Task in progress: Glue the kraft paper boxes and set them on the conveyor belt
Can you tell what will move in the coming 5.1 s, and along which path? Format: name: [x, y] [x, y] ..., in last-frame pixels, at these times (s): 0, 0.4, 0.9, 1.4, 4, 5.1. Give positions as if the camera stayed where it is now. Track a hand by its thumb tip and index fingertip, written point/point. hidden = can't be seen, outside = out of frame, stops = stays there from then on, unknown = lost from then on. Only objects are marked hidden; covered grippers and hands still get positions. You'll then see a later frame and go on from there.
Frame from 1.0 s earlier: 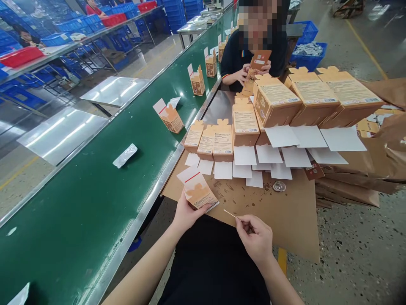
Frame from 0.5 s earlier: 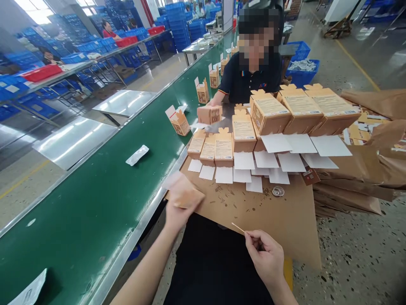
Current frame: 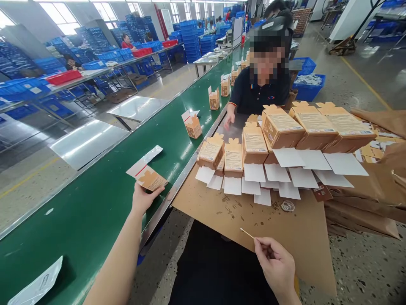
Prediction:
cotton glue swab: [248, 234] [264, 229] [294, 211] [231, 228] [299, 222] [222, 221]
kraft paper box: [150, 179] [199, 116] stops
kraft paper box: [211, 151] [211, 151] [185, 166] [205, 198] [177, 142] [177, 142]
kraft paper box: hidden hidden hidden hidden [172, 181] [201, 196]
left hand: [162, 188]/[144, 180] [193, 157]/[188, 153] [194, 176]/[187, 163] [216, 206]/[207, 194] [181, 188]/[175, 178] [211, 205]/[198, 194]
right hand: [255, 241]/[254, 246] [274, 237]/[272, 241] [296, 209]/[296, 218] [238, 232]/[235, 240] [309, 232]/[309, 235] [227, 222]/[223, 231]

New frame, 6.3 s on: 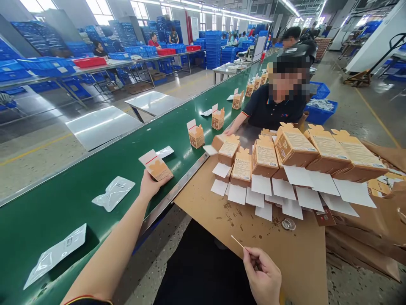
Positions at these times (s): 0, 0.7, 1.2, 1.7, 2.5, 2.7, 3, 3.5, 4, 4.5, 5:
cotton glue swab: [238, 242] [261, 246] [304, 238] [294, 229] [230, 229] [243, 240] [244, 247] [249, 247] [249, 241] [274, 247] [310, 232]
kraft paper box: [158, 169] [203, 143] stops
kraft paper box: [229, 148] [230, 149] [200, 169] [212, 201] [213, 202] [215, 208] [216, 213] [159, 175] [171, 162] [215, 136] [215, 136]
left hand: [170, 177]/[154, 169] [232, 149]/[224, 149] [198, 175]/[199, 166] [215, 214]/[208, 195] [218, 215]/[209, 197] [221, 225]/[210, 203] [221, 226]/[209, 208] [172, 184]/[154, 174] [179, 174]/[161, 161] [229, 144]/[220, 139] unknown
right hand: [244, 250]/[242, 256] [266, 259]/[266, 260] [314, 246]/[309, 251] [299, 232]/[297, 240] [237, 233]/[232, 241] [250, 247]/[246, 254] [253, 254]/[248, 263] [256, 257]/[253, 262] [256, 251]/[254, 255] [279, 262]/[278, 263] [317, 239]/[310, 244]

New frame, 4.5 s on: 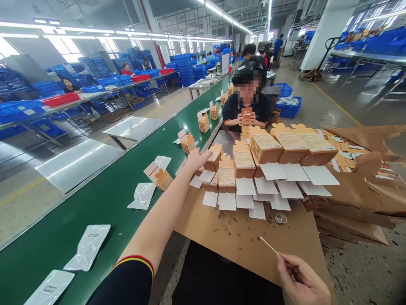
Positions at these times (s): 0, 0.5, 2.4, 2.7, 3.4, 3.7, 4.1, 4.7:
cotton glue swab: [269, 246] [297, 222] [242, 258] [248, 256] [254, 246] [268, 248] [297, 236] [288, 222]
kraft paper box: [213, 157] hidden [209, 224] [166, 214] [150, 192] [186, 162] stops
kraft paper box: hidden hidden [211, 164] [211, 164] [211, 164] [211, 164] [208, 180] [204, 214]
right hand: [275, 260]/[276, 262] [303, 226]/[301, 234] [251, 263]/[248, 273] [257, 264]/[254, 273] [263, 256]/[263, 263] [276, 257]/[275, 262] [303, 246]/[302, 249] [290, 226]/[290, 231]

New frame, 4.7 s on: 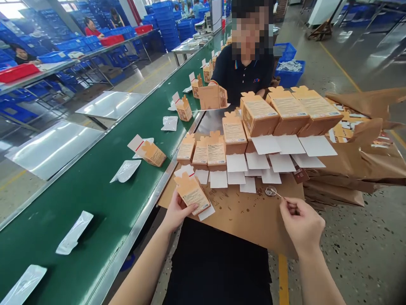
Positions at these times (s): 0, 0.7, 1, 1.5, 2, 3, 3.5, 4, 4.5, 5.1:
cotton glue swab: [277, 194] [217, 214] [229, 221] [237, 226] [232, 222] [281, 223] [273, 194] [217, 212] [220, 213] [232, 223]
kraft paper box: [192, 192] [195, 193] [200, 203] [171, 196] [131, 182] [162, 132] stops
kraft paper box: [186, 148] [186, 148] [186, 148] [186, 148] [186, 148] [178, 151] [183, 190] [189, 190] [194, 195] [196, 203]
left hand: [198, 204]/[189, 188] [202, 204]/[191, 189] [207, 215]/[197, 197] [185, 202]/[175, 192] [148, 188]/[130, 183] [175, 157]/[171, 157] [190, 200]/[185, 189] [196, 199]/[189, 189] [203, 207]/[192, 191] [206, 213]/[192, 198]
right hand: [279, 198]/[279, 203] [223, 216]/[220, 225] [237, 225]/[235, 234] [245, 231]/[243, 240] [239, 228]/[239, 235] [289, 232]/[287, 234] [276, 193]/[279, 201] [226, 216]/[223, 223] [229, 217]/[226, 223] [240, 226]/[238, 235]

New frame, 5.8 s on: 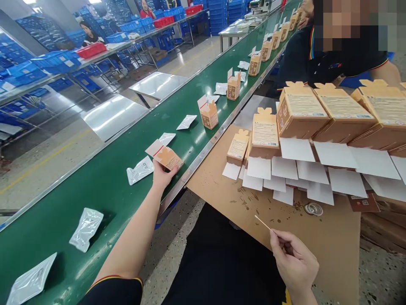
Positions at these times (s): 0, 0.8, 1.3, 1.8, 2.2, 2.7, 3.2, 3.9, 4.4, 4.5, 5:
cotton glue swab: [263, 222] [304, 233] [338, 224] [323, 214] [245, 216] [260, 224] [262, 233] [264, 229] [296, 239] [298, 238] [352, 237]
kraft paper box: [167, 158] [242, 95] stops
kraft paper box: [265, 135] [265, 135] [233, 140] [228, 182] [231, 183] [233, 193] [207, 181] [172, 149] [199, 139] stops
kraft paper box: [301, 111] [301, 111] [301, 111] [301, 111] [301, 111] [301, 111] [301, 111] [301, 111] [301, 111] [301, 111] [285, 104]
left hand: [181, 167]/[163, 155] [253, 129]/[246, 133] [229, 148]/[230, 141] [233, 192]/[224, 175] [236, 196]/[226, 178] [238, 211]/[226, 189] [217, 191]/[203, 178] [184, 160]/[165, 147] [236, 100]/[226, 93] [281, 90]/[264, 98] [283, 97]/[278, 102]
right hand: [271, 230]/[269, 236] [316, 247]/[308, 247] [352, 234]/[341, 237] [333, 217]/[327, 225] [250, 220]/[245, 228] [271, 232]/[266, 239] [271, 241]/[266, 247] [272, 238]/[269, 242] [307, 255]/[301, 255] [309, 254]/[302, 255] [367, 252]/[351, 250]

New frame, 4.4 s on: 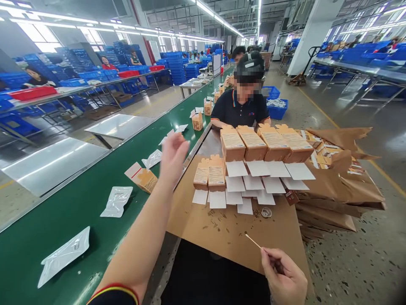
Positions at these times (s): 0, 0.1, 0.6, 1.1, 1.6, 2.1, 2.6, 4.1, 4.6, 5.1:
cotton glue swab: [254, 241] [253, 239] [281, 224] [270, 215] [209, 233] [220, 234] [223, 243] [266, 241] [276, 235] [272, 214]
kraft paper box: [233, 144] [233, 144] [221, 142] [183, 211] [187, 207] [192, 216] [188, 217] [164, 181] stops
kraft paper box: [252, 144] [252, 144] [252, 144] [252, 144] [252, 144] [252, 144] [252, 144] [252, 144] [256, 135] [169, 206]
left hand: [187, 143]/[181, 137] [216, 134]/[210, 137] [217, 138]/[218, 140] [192, 225]/[182, 211] [197, 220]/[188, 209] [201, 229]/[188, 214] [195, 228]/[180, 216] unknown
right hand: [261, 251]/[260, 255] [260, 249]/[259, 254] [289, 231]/[285, 235] [270, 213]/[273, 222] [215, 235]/[212, 244] [228, 237]/[225, 244] [232, 247]/[230, 257] [275, 253]/[271, 256] [287, 245]/[283, 248] [274, 215]/[274, 223]

